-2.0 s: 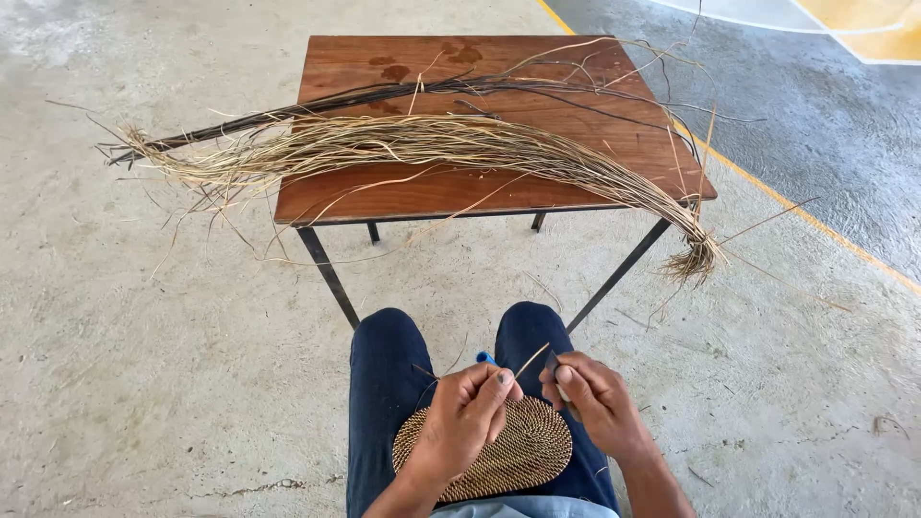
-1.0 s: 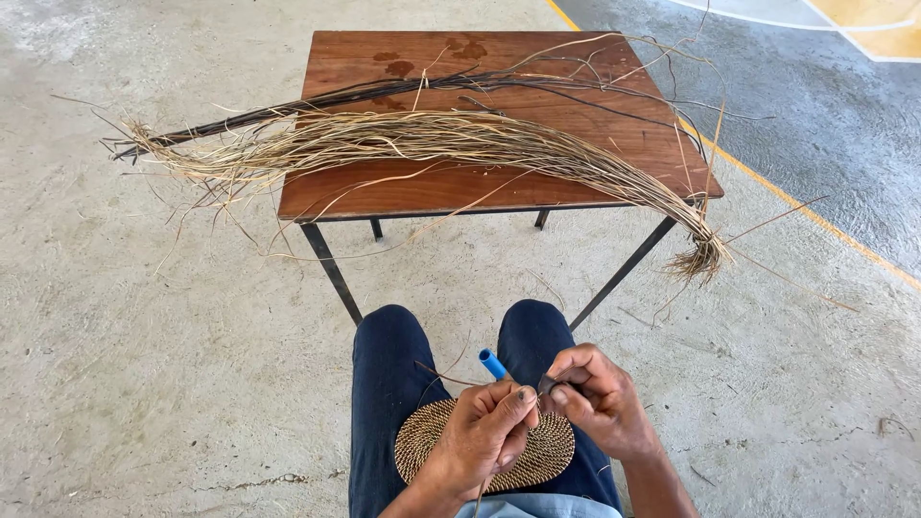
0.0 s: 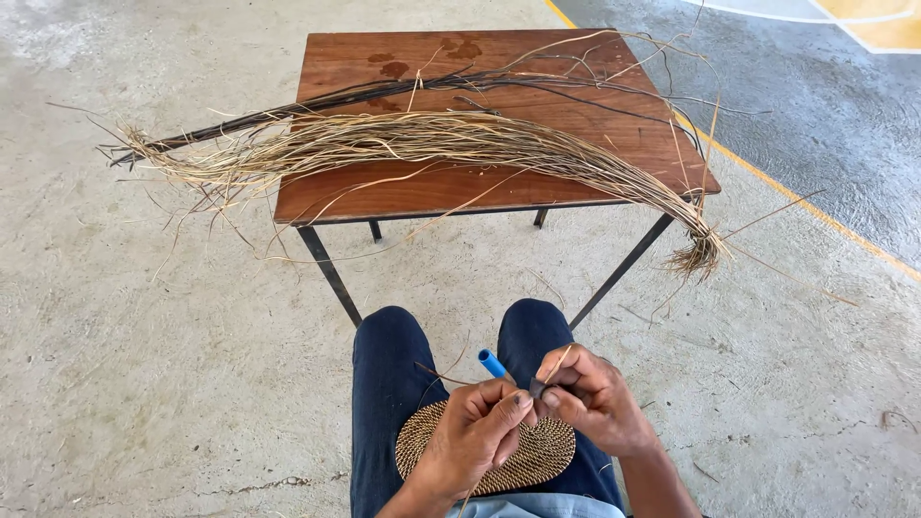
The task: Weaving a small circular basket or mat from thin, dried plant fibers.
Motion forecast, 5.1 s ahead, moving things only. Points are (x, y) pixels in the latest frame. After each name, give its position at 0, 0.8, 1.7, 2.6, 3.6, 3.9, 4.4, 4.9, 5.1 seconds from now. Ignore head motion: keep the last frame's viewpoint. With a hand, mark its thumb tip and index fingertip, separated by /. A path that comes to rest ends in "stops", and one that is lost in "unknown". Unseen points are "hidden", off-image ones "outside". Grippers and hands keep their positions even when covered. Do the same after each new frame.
knife with white-banded wooden handle: (550, 383) (600, 377) (588, 361) (693, 270) (653, 129) (634, 144) (586, 158) (539, 172) (539, 172)
bundle of pale dried fibers: (430, 137) (430, 137) (430, 137) (430, 137) (416, 122) stops
single thin fiber strand: (541, 383) (547, 397) (509, 378) (418, 352) (410, 372) (417, 380) (444, 363) (504, 396) (466, 349)
left hand: (522, 394)/(529, 422) (521, 409)/(525, 436) (492, 402)/(491, 423) (408, 370)/(416, 384) (404, 378)/(409, 389) (416, 383)/(419, 395) (444, 374)/(443, 388) (458, 423)/(458, 427) (249, 363)/(246, 358)
right hand: (548, 394)/(543, 375) (608, 364)/(597, 357) (591, 347)/(580, 320) (653, 278)/(682, 253) (642, 149)/(662, 117) (633, 152)/(639, 133) (501, 179)/(499, 149) (573, 379)/(555, 376) (862, 368)/(839, 362)

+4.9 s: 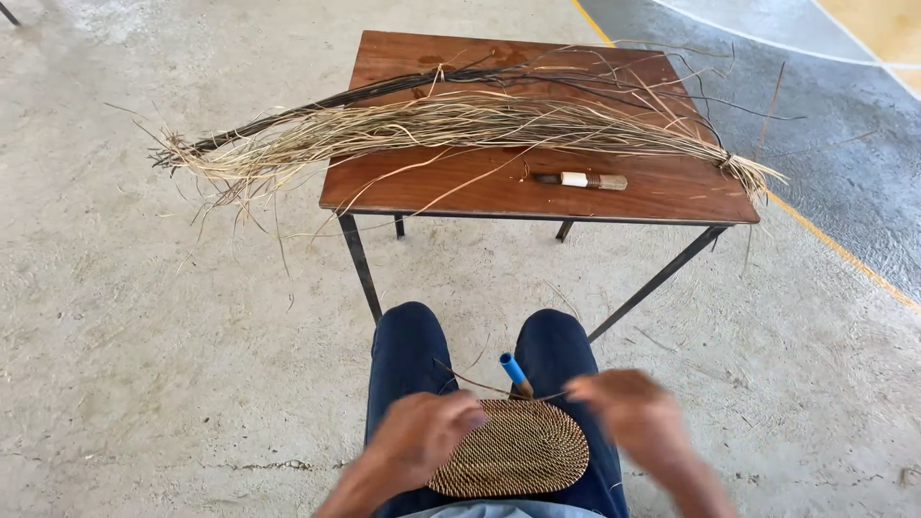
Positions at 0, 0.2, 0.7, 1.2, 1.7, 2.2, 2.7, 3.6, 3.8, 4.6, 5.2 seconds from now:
oval woven mat: (501, 448) (501, 448) (501, 448) (509, 418) (502, 372) (499, 372) (492, 381) (489, 374) (487, 377) (488, 383) (484, 384)
blue-handled awl: (515, 374) (515, 374) (515, 374) (508, 386) (523, 425) (543, 419) (583, 363) hidden hidden (657, 443) (582, 373)
single thin fiber strand: (525, 400) (491, 350) (616, 420) (619, 398) (621, 409) (602, 406) (716, 391) (560, 332) (552, 329) (553, 446) (608, 507)
left hand: (480, 420)/(478, 424) (286, 338)/(282, 333) (498, 371)/(493, 370) (528, 363)/(526, 363) (532, 368)/(535, 361) (533, 361)/(534, 357) (527, 384)/(528, 372) (525, 364)/(535, 357) (522, 365)/(532, 357) (523, 383)/(534, 372) (519, 388)/(532, 375)
right hand: (595, 392)/(576, 386) (891, 415)/(868, 406) (650, 422)/(638, 418) (647, 382)/(642, 382) (546, 397)/(538, 402) (521, 432)/(518, 431) (559, 354)/(557, 353) (561, 394)/(568, 385) (540, 379)/(541, 363) (678, 375)/(650, 352) (552, 360)/(550, 360)

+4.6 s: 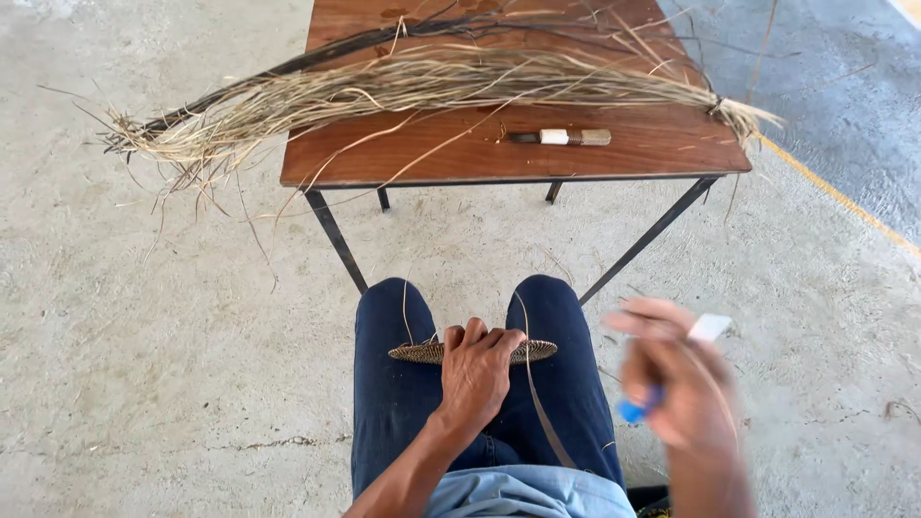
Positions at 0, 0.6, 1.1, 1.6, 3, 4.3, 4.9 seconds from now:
blue-handled awl: (643, 403) (569, 335) (561, 334) (563, 372) (605, 375) hidden (552, 332)
single thin fiber strand: (541, 410) (600, 464) (606, 441) (538, 297) (682, 307) (636, 398) (490, 452)
left hand: (510, 348)/(522, 337) (507, 354)/(520, 340) (509, 352)/(514, 338) (513, 334)/(512, 331) (514, 349)/(513, 342) (511, 324)/(510, 322) (498, 347)/(511, 333)
right hand: (666, 331)/(637, 309) (539, 323)/(538, 323) (533, 326)/(529, 330) (534, 358)/(539, 337) (574, 353)/(566, 346) (716, 433)/(702, 417) (524, 317)/(518, 309)

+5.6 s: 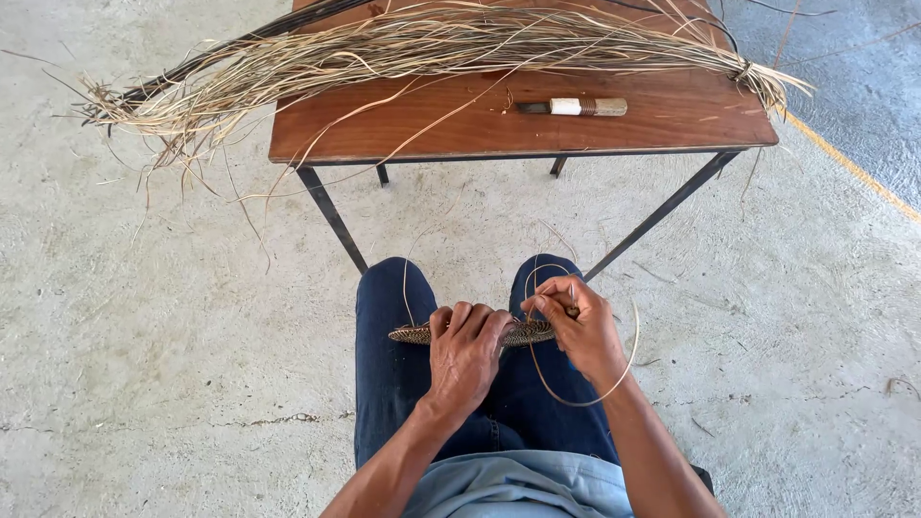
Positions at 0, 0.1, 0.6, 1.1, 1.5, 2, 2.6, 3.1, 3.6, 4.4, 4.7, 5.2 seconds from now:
single thin fiber strand: (583, 404) (590, 408) (592, 409) (573, 391) (597, 270) (552, 263) (685, 260) (599, 282) (578, 232) (494, 255) (526, 265) (579, 365)
left hand: (515, 330)/(509, 319) (515, 329)/(509, 319) (515, 331)/(510, 319) (511, 324)/(510, 316) (512, 313)/(520, 303) (511, 308)/(517, 299) (511, 327)/(530, 307) (505, 324)/(523, 309) (507, 322)/(520, 306) (502, 320)/(521, 298) (510, 317)/(523, 298) (512, 318)/(527, 302)
right hand: (538, 297)/(538, 296) (538, 296)/(538, 294) (537, 296)/(537, 294) (532, 302)/(529, 292) (531, 343)/(528, 324) (568, 342)/(555, 312) (581, 332)/(574, 320) (580, 301)/(569, 281) (536, 296)/(531, 290) (527, 323)/(522, 310) (540, 337)/(536, 333) (687, 364)/(638, 356)

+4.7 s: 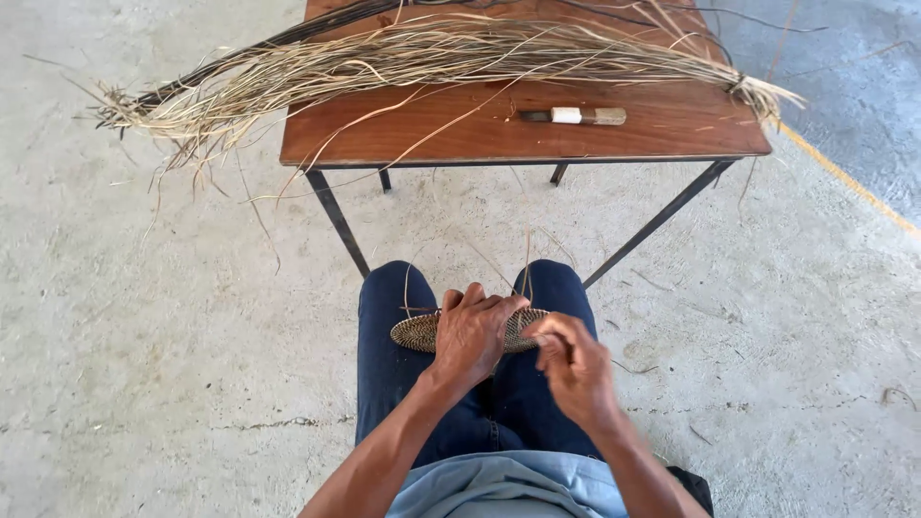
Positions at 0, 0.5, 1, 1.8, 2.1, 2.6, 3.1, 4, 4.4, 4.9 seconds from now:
blue-handled awl: hidden hidden hidden hidden (574, 362) hidden hidden hidden (597, 371) (605, 357)
single thin fiber strand: (527, 266) (578, 362) (544, 409) (592, 422) (591, 433) (568, 290) (546, 277) (548, 283) (566, 332) (558, 359)
left hand: (510, 317)/(524, 299) (512, 318)/(527, 302) (503, 330)/(521, 310) (501, 328)/(502, 319) (504, 329)/(502, 321) (507, 319)/(506, 309) (506, 324)/(512, 313) (499, 318)/(520, 302) (501, 318)/(521, 301) (503, 305)/(504, 302)
right hand: (540, 336)/(536, 332) (684, 360)/(636, 353) (521, 294)/(520, 288) (526, 304)/(523, 301) (523, 308)/(520, 306) (569, 291)/(573, 274) (535, 300)/(537, 298) (536, 325)/(534, 320) (601, 334)/(590, 344) (628, 304)/(611, 297)

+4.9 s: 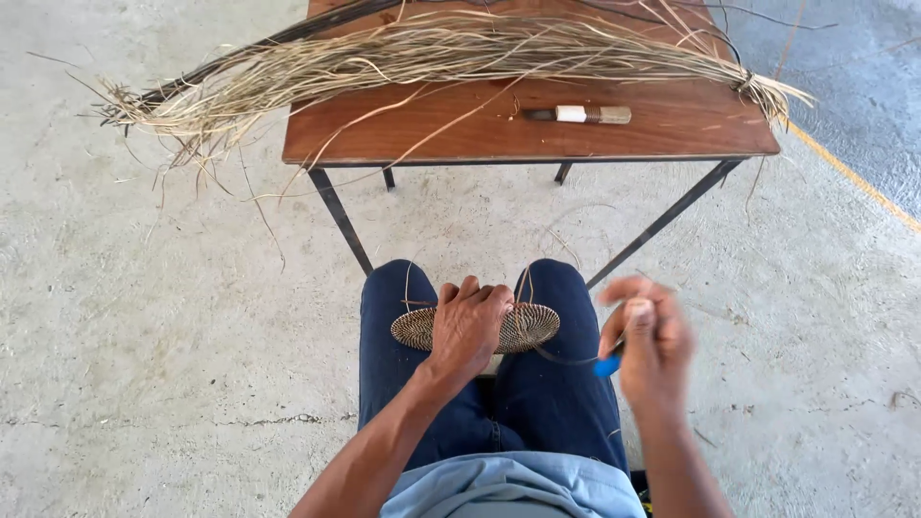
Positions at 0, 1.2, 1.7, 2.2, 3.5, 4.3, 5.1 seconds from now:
blue-handled awl: (612, 360) hidden hidden (890, 472) hidden hidden hidden
single thin fiber strand: (564, 361) (550, 213) (530, 239) (580, 361) (577, 432) (591, 419) (551, 389)
left hand: (509, 306)/(510, 302) (504, 328)/(519, 309) (504, 313)/(521, 292) (504, 314)/(524, 297) (505, 334)/(508, 311) stops
right hand: (636, 306)/(618, 299) (520, 264)/(509, 261) (528, 328)/(523, 310) (628, 353)/(625, 339) (546, 281)/(545, 274) (550, 281)/(546, 278) (559, 301)/(554, 296)

